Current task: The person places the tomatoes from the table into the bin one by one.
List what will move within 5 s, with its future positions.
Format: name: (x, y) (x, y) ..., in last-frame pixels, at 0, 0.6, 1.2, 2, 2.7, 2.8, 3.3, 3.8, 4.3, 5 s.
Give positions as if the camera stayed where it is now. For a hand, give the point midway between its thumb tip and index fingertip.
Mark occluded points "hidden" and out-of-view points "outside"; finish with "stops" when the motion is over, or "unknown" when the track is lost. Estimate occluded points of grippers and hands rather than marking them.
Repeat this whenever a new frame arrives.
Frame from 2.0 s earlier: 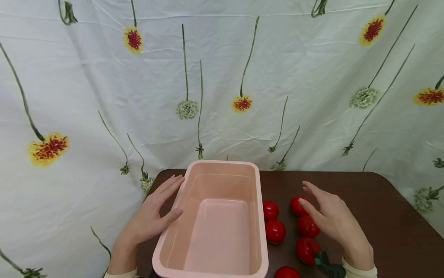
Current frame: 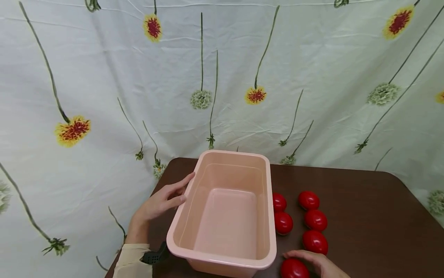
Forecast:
red tomato: (295, 270) (300, 255) (293, 204) (273, 182) (261, 182) (259, 183) (258, 185) (207, 241) stops
right hand: (283, 264) (288, 245) (284, 199) (265, 177) (253, 178) (251, 179) (248, 181) (255, 179) (273, 178) (305, 187)

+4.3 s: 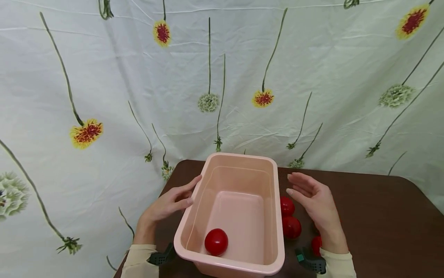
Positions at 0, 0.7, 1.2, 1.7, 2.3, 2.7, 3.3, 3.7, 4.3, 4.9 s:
red tomato: (319, 205) (319, 205) (317, 205) (317, 204) (319, 201) (321, 197) (315, 190) (307, 185) (303, 180) (288, 182)
right hand: (281, 181) (314, 191) (311, 199) (312, 201) (313, 199) (316, 195) (310, 187) (302, 183) (299, 176) (283, 178)

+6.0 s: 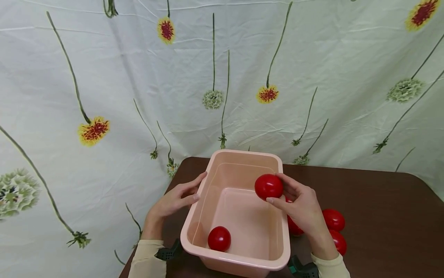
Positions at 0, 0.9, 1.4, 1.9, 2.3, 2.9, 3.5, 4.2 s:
red tomato: (268, 188) (228, 205) stops
red tomato: (292, 203) (292, 203) (292, 203) (292, 203) (292, 202) (291, 201) (292, 198) (295, 189)
right hand: (262, 184) (280, 177) (281, 183) (282, 188) (281, 194) (280, 199) (280, 197) (287, 183)

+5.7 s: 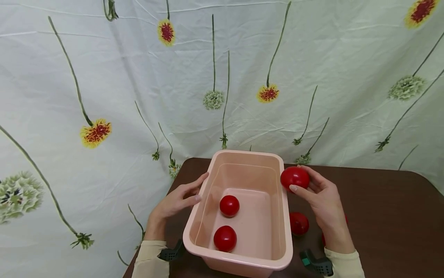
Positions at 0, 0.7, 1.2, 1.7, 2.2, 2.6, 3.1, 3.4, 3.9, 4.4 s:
red tomato: (295, 179) (277, 187) (267, 193) (264, 196) (255, 254) stops
right hand: (286, 173) (268, 180) (257, 187) (254, 190) (271, 181) (283, 175) (280, 182) (283, 188) (279, 202) (281, 209)

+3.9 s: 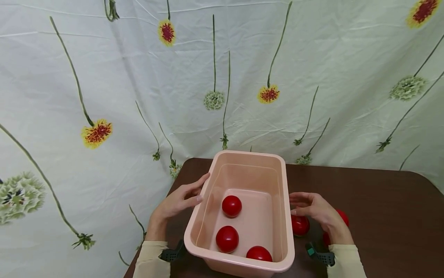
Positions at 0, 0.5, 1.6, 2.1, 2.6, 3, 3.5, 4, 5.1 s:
red tomato: (300, 225) (300, 225) (299, 223) (297, 211) (302, 189) (306, 183) (301, 181) (289, 183) (270, 190)
right hand: (280, 202) (281, 210) (284, 217) (284, 204) (295, 182) (301, 176) (296, 174) (284, 176) (264, 184)

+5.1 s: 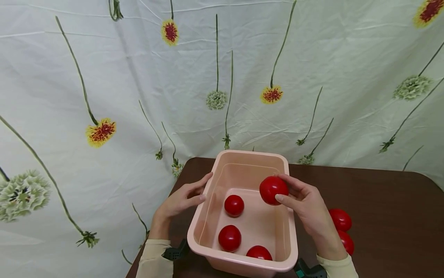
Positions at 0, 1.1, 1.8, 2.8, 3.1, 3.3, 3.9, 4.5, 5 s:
red tomato: (273, 190) (243, 220) stops
right hand: (267, 183) (279, 181) (288, 179) (309, 179) (318, 184) (321, 187) (325, 197) (326, 209) (322, 211)

